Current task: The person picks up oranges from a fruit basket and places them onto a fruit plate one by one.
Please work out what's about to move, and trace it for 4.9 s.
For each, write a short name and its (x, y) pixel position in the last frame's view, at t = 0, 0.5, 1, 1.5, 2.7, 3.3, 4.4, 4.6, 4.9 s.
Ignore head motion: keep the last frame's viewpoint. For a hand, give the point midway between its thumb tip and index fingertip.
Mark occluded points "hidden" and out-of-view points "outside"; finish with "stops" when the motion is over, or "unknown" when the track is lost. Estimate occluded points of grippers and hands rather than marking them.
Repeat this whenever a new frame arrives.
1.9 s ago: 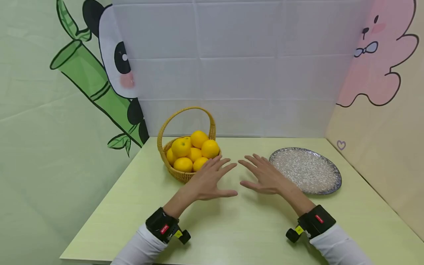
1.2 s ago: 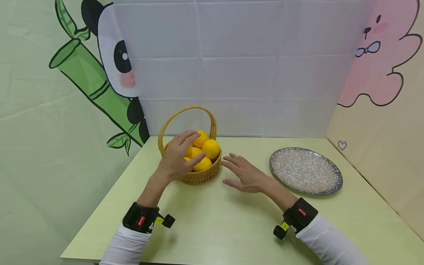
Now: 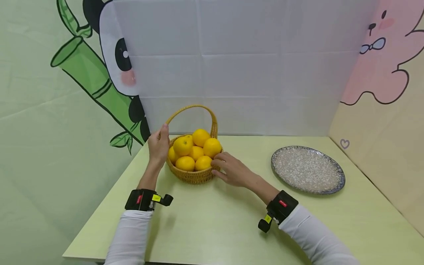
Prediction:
wicker basket with handle: (194, 158) (201, 160) (212, 162) (220, 164) stops
yellow-orange citrus fruit: (183, 146) (189, 149) (200, 150) (208, 150) stops
yellow-orange citrus fruit: (213, 148) (219, 150) (230, 152) (238, 153) stops
yellow-orange citrus fruit: (201, 138) (207, 140) (218, 140) (226, 142) stops
left hand: (161, 135) (168, 137) (179, 138) (187, 139) stops
right hand: (206, 169) (213, 171) (223, 173) (231, 175) (223, 161) (209, 152) (197, 151) stops

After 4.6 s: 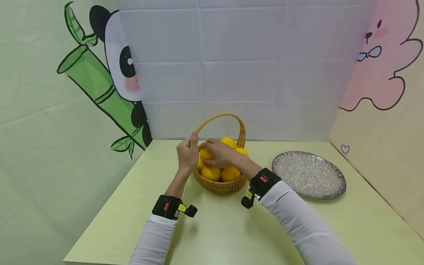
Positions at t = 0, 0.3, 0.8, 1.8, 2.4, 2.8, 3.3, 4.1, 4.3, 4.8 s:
yellow-orange citrus fruit: (207, 155) (208, 155) (208, 155) (219, 152) (232, 158) (259, 152) (288, 142) (300, 138) (297, 139) (296, 148)
left hand: (189, 142) (189, 143) (189, 143) (184, 143) (180, 146) (186, 144) (190, 142) (190, 142) (190, 142) (186, 144)
right hand: (196, 155) (196, 155) (197, 155) (208, 152) (223, 156) (248, 152) (277, 142) (290, 136) (287, 137) (287, 146)

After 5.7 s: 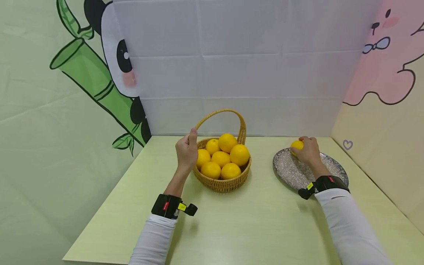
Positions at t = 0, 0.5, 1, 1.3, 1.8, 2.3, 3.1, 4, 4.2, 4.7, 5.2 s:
right hand: (289, 144) (291, 143) (289, 141) (287, 140) (280, 143) (261, 147) (236, 151) (227, 153) stops

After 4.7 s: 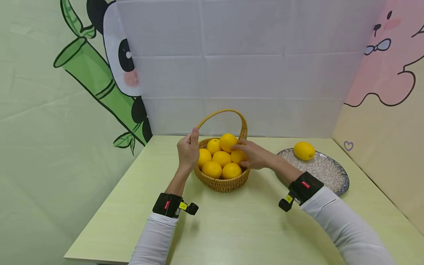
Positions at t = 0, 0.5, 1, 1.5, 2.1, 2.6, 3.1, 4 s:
yellow-orange citrus fruit: (240, 155) (241, 155) (241, 154) (245, 152) (258, 148) (273, 146) (293, 141) (327, 145)
right hand: (229, 156) (230, 157) (230, 156) (235, 152) (248, 148) (264, 146) (283, 141) (318, 141)

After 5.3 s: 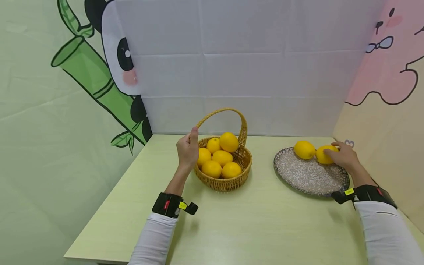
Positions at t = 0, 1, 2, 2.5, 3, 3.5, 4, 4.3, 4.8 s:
yellow-orange citrus fruit: (327, 155) (333, 163) (326, 166) stops
right hand: (322, 146) (322, 147) (293, 135) (264, 140) (239, 148) (223, 147) (216, 143) (213, 141) (217, 145)

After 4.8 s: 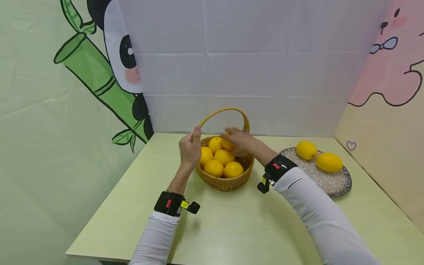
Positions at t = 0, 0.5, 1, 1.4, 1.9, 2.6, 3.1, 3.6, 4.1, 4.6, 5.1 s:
yellow-orange citrus fruit: (231, 141) (233, 141) (232, 141) (233, 140) (234, 143) (246, 150) (267, 148) (286, 146) (300, 145) (302, 147) (296, 150)
right hand: (220, 143) (221, 143) (222, 142) (222, 142) (225, 147) (236, 154) (257, 151) (275, 149) (288, 146) (289, 147) (284, 152)

